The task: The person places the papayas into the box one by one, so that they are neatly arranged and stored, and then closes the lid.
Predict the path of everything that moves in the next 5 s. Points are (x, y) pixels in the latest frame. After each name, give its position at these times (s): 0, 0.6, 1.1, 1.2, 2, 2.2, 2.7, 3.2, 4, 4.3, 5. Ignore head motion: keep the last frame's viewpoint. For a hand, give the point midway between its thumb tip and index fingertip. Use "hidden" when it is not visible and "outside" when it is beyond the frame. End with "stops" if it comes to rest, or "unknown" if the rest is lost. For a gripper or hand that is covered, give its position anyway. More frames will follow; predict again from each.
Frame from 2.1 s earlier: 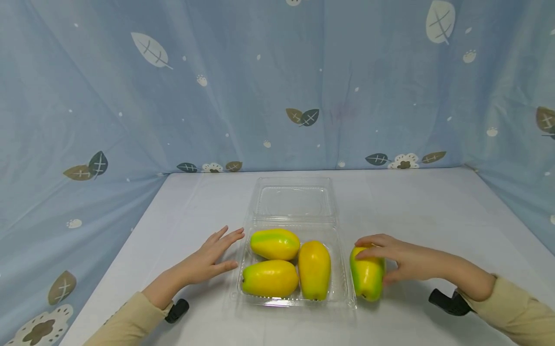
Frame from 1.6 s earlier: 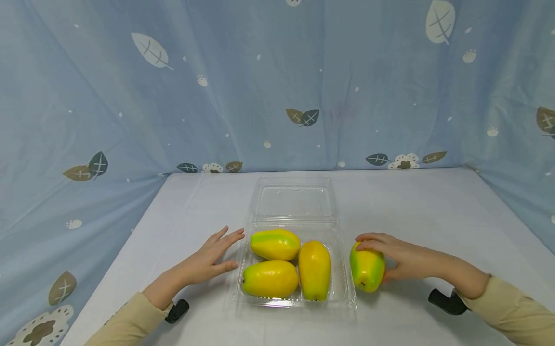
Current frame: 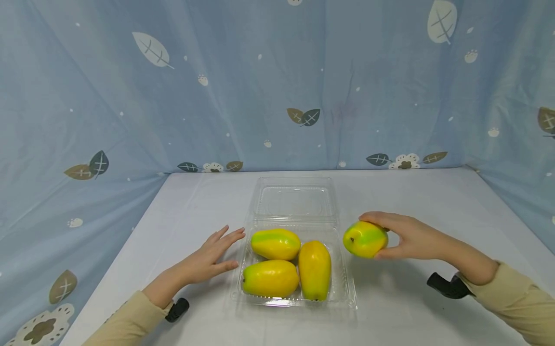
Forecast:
yellow-green papaya: (365, 239) (364, 238) (364, 237) (363, 237) (364, 237) (364, 238) (366, 238) (365, 238) (349, 222) (321, 219) (305, 228)
yellow-green papaya: (276, 244) (276, 244) (276, 244) (276, 244) (280, 243) (280, 244) (282, 244) (275, 240) (266, 237) stops
left hand: (239, 250) (249, 241) (265, 246) (266, 246) (261, 242) (263, 244) (266, 247) (258, 242) (253, 235) stops

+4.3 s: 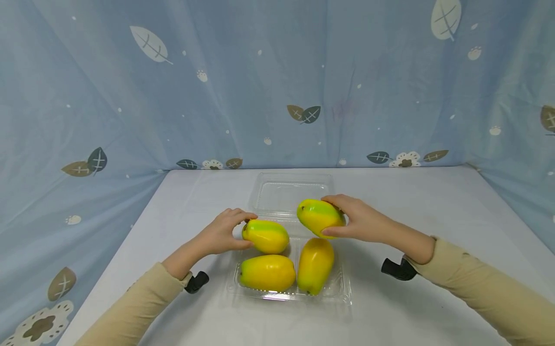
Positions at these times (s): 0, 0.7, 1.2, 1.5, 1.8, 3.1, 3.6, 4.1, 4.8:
yellow-green papaya: (321, 218) (304, 227) (300, 228) (298, 229) (299, 229) (306, 238) stops
yellow-green papaya: (316, 265) (316, 265) (316, 265) (316, 265) (316, 265) (308, 277) stops
left hand: (252, 234) (253, 234) (253, 234) (253, 235) (252, 235) (251, 235) (251, 234) (244, 227) (238, 202)
right hand: (320, 218) (304, 226) (299, 228) (298, 228) (296, 224) (300, 281) (300, 279) (313, 250) (340, 203)

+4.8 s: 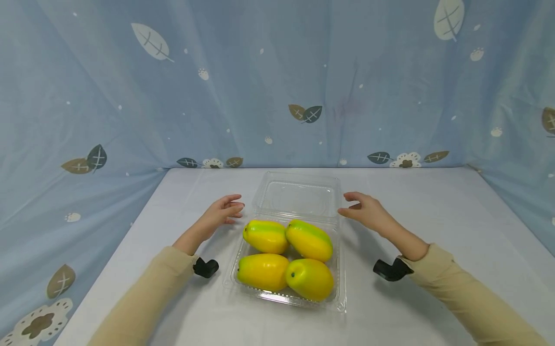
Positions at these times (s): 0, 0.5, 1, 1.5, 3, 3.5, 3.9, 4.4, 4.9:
left hand: (238, 201) (252, 202) (254, 202) (248, 195) (225, 230) (230, 242) (234, 255) (237, 256) (238, 280)
right hand: (341, 204) (336, 215) (335, 214) (339, 196) (355, 249) (350, 245) (345, 251) (346, 256) (342, 262)

